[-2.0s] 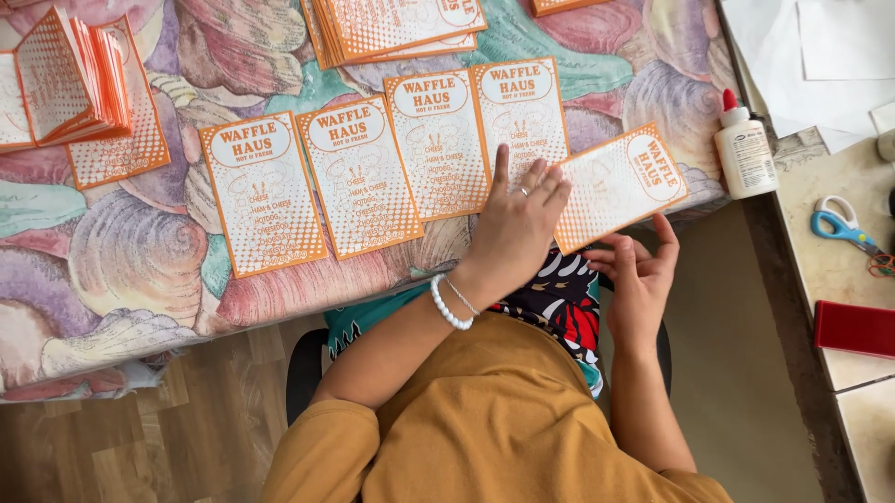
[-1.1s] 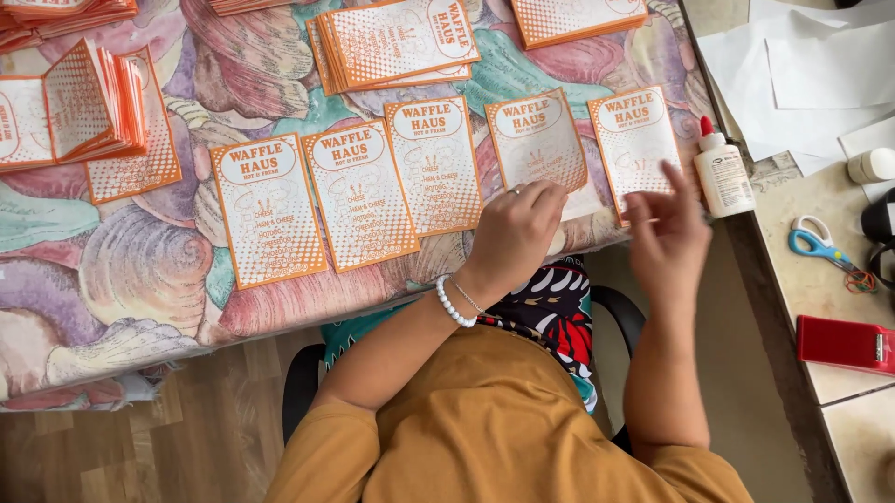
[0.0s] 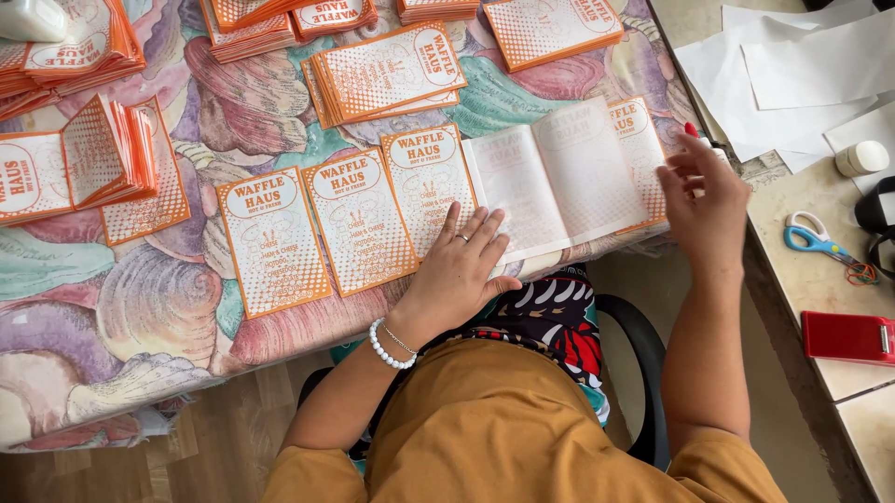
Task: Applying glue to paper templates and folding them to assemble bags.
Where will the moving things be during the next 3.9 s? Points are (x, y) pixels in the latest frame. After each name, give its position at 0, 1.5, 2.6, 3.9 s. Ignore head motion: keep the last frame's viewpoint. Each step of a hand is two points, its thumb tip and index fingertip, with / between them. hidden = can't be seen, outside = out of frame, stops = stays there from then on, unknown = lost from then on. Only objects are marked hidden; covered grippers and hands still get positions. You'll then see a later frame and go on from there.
orange and white Waffle Haus paper bag: (557, 182) (553, 181) (541, 174) (543, 169)
white glue bottle with red nozzle: (702, 151) (728, 257) (587, 224) (549, 223)
right hand: (666, 170)/(676, 135) (819, 245)/(799, 210) (594, 219)/(627, 202) (565, 232)/(603, 222)

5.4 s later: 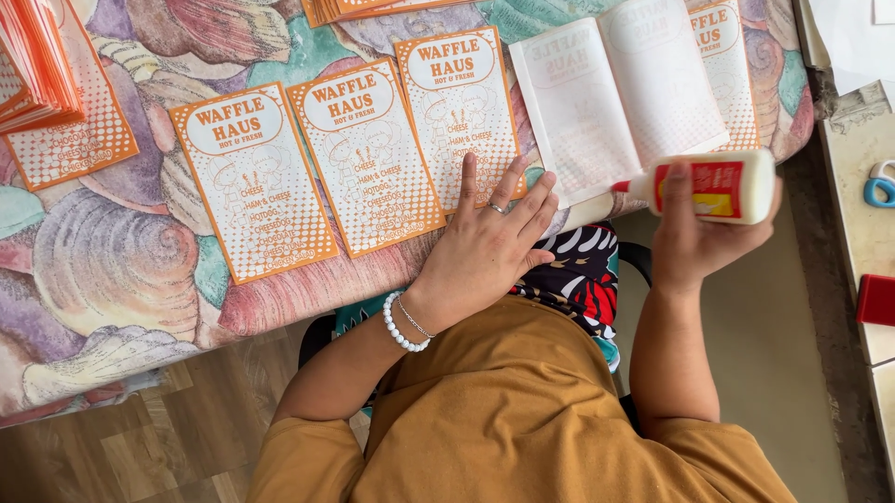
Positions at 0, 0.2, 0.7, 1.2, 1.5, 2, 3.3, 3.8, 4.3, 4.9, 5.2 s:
orange and white Waffle Haus paper bag: (620, 101) (619, 101) (621, 98) (632, 96) (652, 97) (631, 96) (548, 111) (543, 104) stops
white glue bottle with red nozzle: (703, 187) (706, 189) (740, 179) (738, 187) (745, 182) (859, 217) (634, 203) (629, 215) (629, 213) (686, 173) (675, 182)
left hand: (555, 259)/(556, 195) (555, 259)/(556, 195) (556, 259)/(556, 196) (587, 238)/(556, 207) (629, 122)/(624, 81) (614, 42)/outside (539, 210)/(532, 185) stops
right hand: (685, 165)/(757, 177) (685, 168)/(756, 177) (725, 150)/(768, 166) (724, 156)/(769, 169) (734, 154)/(771, 171) (865, 187)/(880, 206) (601, 195)/(647, 174) (597, 199)/(657, 181) (598, 200)/(652, 189) (659, 160)/(736, 152) (650, 166)/(732, 159)

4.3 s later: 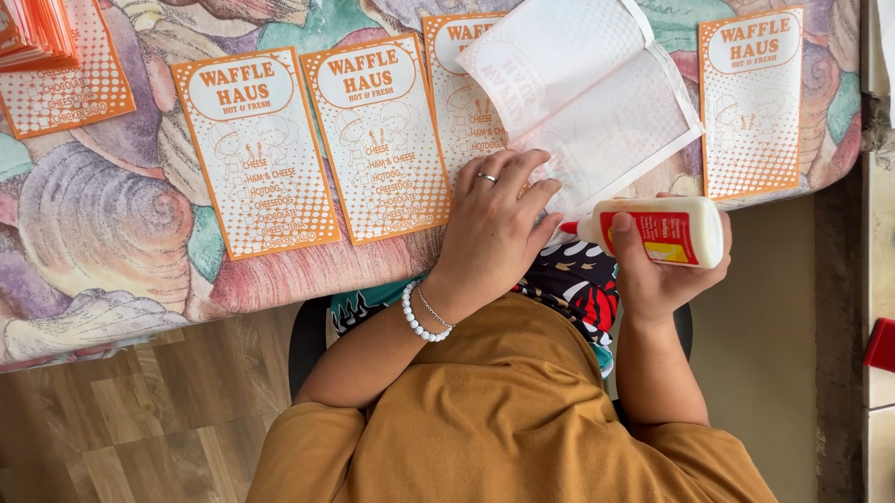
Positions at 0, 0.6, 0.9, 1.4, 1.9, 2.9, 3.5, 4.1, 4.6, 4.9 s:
orange and white Waffle Haus paper bag: (579, 101) (578, 101) (579, 100) (577, 101) (575, 99) (596, 99) (613, 105) (645, 100) (594, 82) (626, 95)
white glue bottle with red nozzle: (653, 231) (720, 194) (706, 202) (715, 203) (723, 203) (800, 154) (811, 133) outside (865, 179) (855, 159)
left hand: (560, 213)/(557, 186) (557, 214)/(555, 188) (558, 213)/(556, 187) (555, 215)/(553, 188) (555, 214)/(554, 188) (565, 214)/(563, 188) (570, 216)/(572, 190) (584, 187)/(576, 172) (530, 96)/outside (540, 108)/outside
right hand: (622, 213)/(682, 208) (693, 176)/(779, 179) (682, 181)/(774, 186) (694, 181)/(785, 186) (704, 177)/(794, 182) (788, 129)/(872, 140) (800, 107)/(876, 112) outside (861, 185)/outside (852, 199)/outside

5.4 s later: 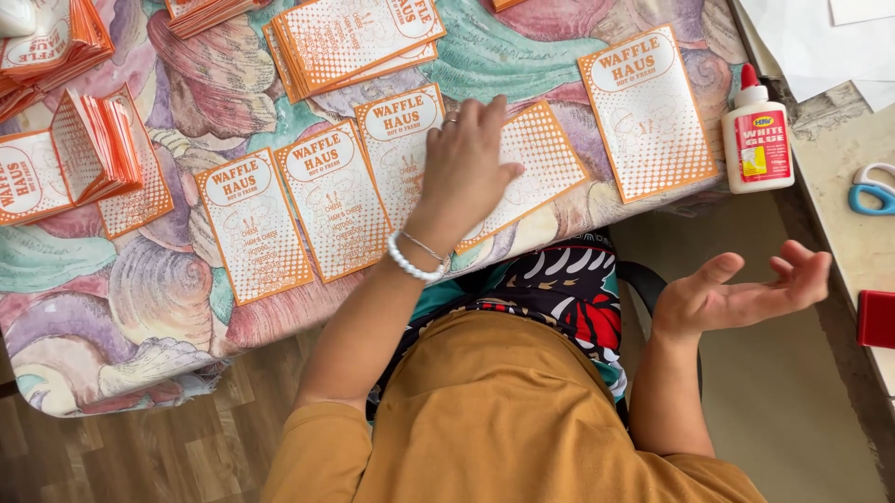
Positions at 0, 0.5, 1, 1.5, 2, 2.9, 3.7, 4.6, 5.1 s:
orange and white Waffle Haus paper bag: (512, 173) (560, 250) (527, 275) (534, 286) (496, 276) (469, 265) (474, 241) (488, 245) (486, 245)
left hand: (520, 170)/(501, 103) (536, 238)/(513, 239) (494, 241)/(485, 229) (493, 252)/(491, 248) (482, 254)/(482, 252) (403, 237)/(403, 219) (385, 236)/(381, 223) (397, 234)/(400, 237) (398, 234)/(402, 237)
right hand: (742, 262)/(824, 255) (626, 256)/(732, 157) (589, 243)/(706, 171) (612, 247)/(714, 184) (515, 241)/(527, 243) (535, 221)/(571, 174) (549, 208)/(612, 149) (558, 186)/(589, 140) (553, 188)/(577, 146)

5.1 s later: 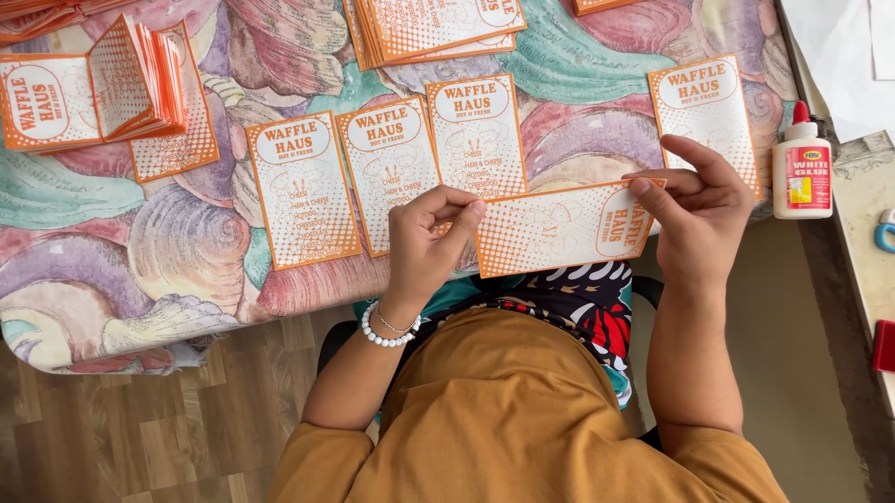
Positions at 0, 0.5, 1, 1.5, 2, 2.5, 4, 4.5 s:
orange and white Waffle Haus paper bag: (564, 228) (562, 225) (559, 224) (567, 225) (647, 215) (720, 122) (716, 131) (716, 131)
orange and white Waffle Haus paper bag: (477, 142) (477, 142) (477, 142) (477, 142) (477, 142) (488, 151) (533, 133) (569, 125)
left hand: (481, 205)/(482, 209) (522, 263)/(527, 222) (523, 266)/(526, 224) (519, 267)/(524, 224) (524, 264)/(525, 240) (502, 221)/(502, 218) (548, 212)/(539, 176) (494, 216)/(472, 161)
right hand: (634, 180)/(663, 143) (607, 175)/(612, 149) (580, 203)/(570, 174) (671, 190)/(656, 173) (662, 246)/(762, 208) (757, 112)/(803, 5) (548, 216)/(585, 147) (618, 181)/(660, 137)

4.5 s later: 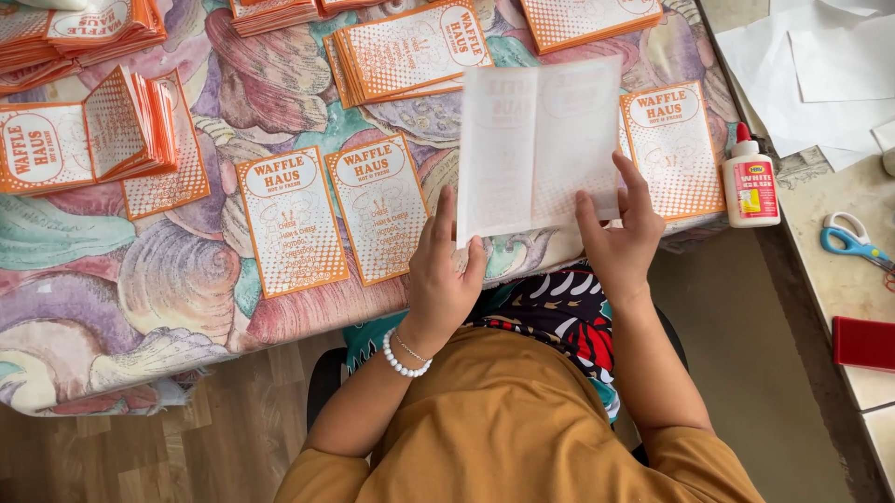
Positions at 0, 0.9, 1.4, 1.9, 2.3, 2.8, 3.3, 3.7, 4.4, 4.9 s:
orange and white Waffle Haus paper bag: (538, 148) (525, 156) (518, 156) (523, 159) (525, 160) (519, 159) (513, 154) stops
white glue bottle with red nozzle: (750, 184) (750, 184) (750, 184) (755, 185) (865, 169) (687, 197) (551, 224) (556, 225) (549, 228) (562, 226)
left hand: (475, 233)/(451, 182) (478, 253)/(496, 210) (471, 263)/(496, 233) (459, 259)/(480, 243) (450, 264)/(480, 240) (452, 264)/(474, 243) (454, 263)/(469, 242) (453, 264)/(470, 241) (456, 265)/(469, 241) (449, 263)/(469, 240)
right hand: (587, 197)/(620, 156) (538, 234)/(531, 183) (667, 208)/(651, 168) (759, 229)/(766, 173) (835, 179)/(861, 191) (678, 196)/(700, 188) (523, 221)/(556, 208) (529, 221)/(557, 212) (524, 223)/(548, 210) (540, 217)/(573, 214)

